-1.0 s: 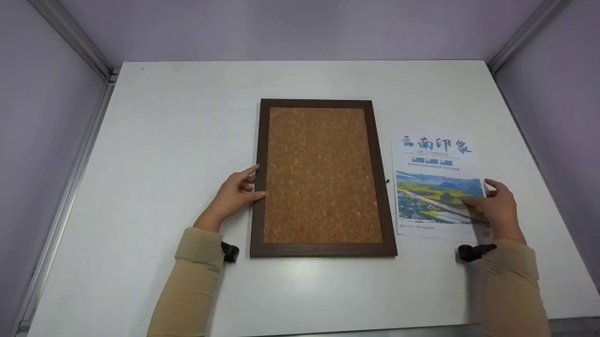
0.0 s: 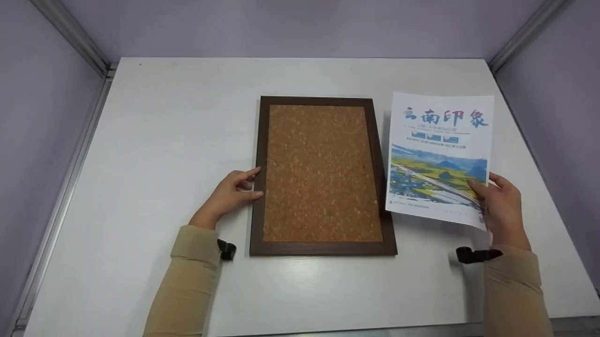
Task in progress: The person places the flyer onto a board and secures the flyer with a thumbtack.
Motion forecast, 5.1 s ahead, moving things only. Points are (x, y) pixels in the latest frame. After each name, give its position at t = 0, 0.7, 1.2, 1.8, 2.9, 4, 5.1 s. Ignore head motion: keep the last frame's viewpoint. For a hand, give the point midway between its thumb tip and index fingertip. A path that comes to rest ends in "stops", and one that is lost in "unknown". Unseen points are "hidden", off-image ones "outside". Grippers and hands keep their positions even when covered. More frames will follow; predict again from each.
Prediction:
left hand: (262, 180) (302, 148) (319, 146) (335, 148) (364, 154) (370, 156) (370, 156)
right hand: (471, 173) (473, 169) (472, 170) (473, 170) (477, 167) (468, 175) (514, 179)

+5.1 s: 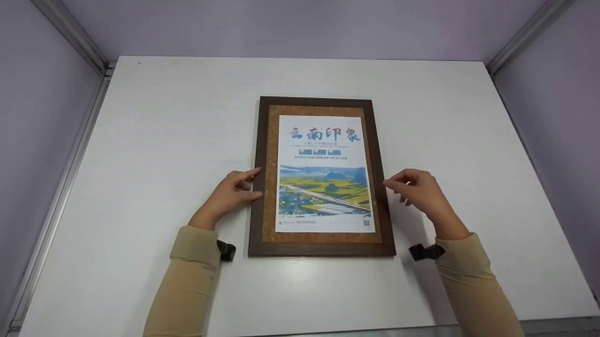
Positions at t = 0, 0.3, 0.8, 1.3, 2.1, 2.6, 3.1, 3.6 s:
small dark thumbtack: hidden (387, 180) (387, 180) (387, 180) (386, 181) (382, 165) (355, 155) (339, 147)
left hand: (262, 180) (262, 179) (262, 180) (261, 179) (262, 179) (274, 182) (279, 186) (280, 188)
right hand: (386, 182) (404, 183) (400, 187) (389, 179) (387, 181) (382, 159) (356, 150) (340, 142)

